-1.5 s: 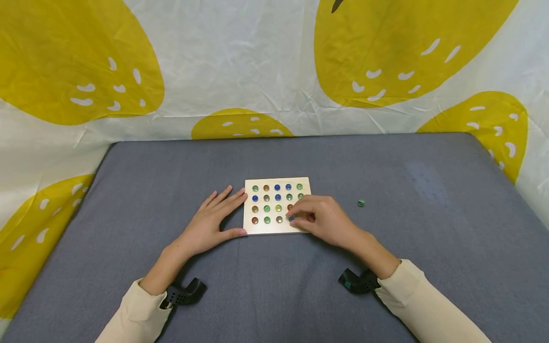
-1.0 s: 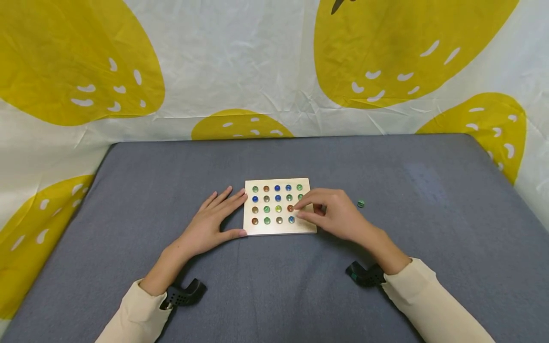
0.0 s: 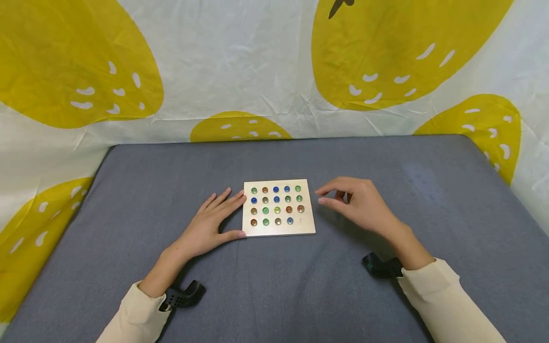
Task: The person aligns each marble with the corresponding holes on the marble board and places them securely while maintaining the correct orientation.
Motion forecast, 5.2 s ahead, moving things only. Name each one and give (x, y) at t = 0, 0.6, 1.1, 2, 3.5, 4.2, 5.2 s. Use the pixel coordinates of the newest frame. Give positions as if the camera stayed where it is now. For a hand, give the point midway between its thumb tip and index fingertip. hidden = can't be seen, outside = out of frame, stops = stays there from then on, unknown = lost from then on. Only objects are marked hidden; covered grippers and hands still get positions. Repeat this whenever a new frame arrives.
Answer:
green glass marble: (359, 204) (359, 204) (359, 204) (359, 204) (359, 205) (356, 204) (348, 202)
right hand: (324, 199) (346, 188) (360, 186) (368, 201) (364, 206) (362, 206) (352, 204)

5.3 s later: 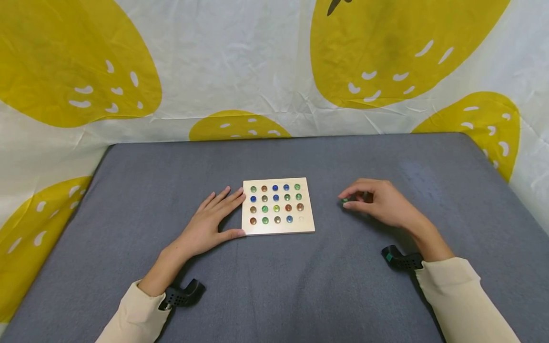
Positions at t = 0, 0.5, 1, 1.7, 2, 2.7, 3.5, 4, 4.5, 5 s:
green glass marble: (345, 200) (334, 205) (320, 209) (310, 213) (308, 217) (305, 218) stops
right hand: (349, 203) (339, 208) (324, 213) (313, 217) (310, 220) stops

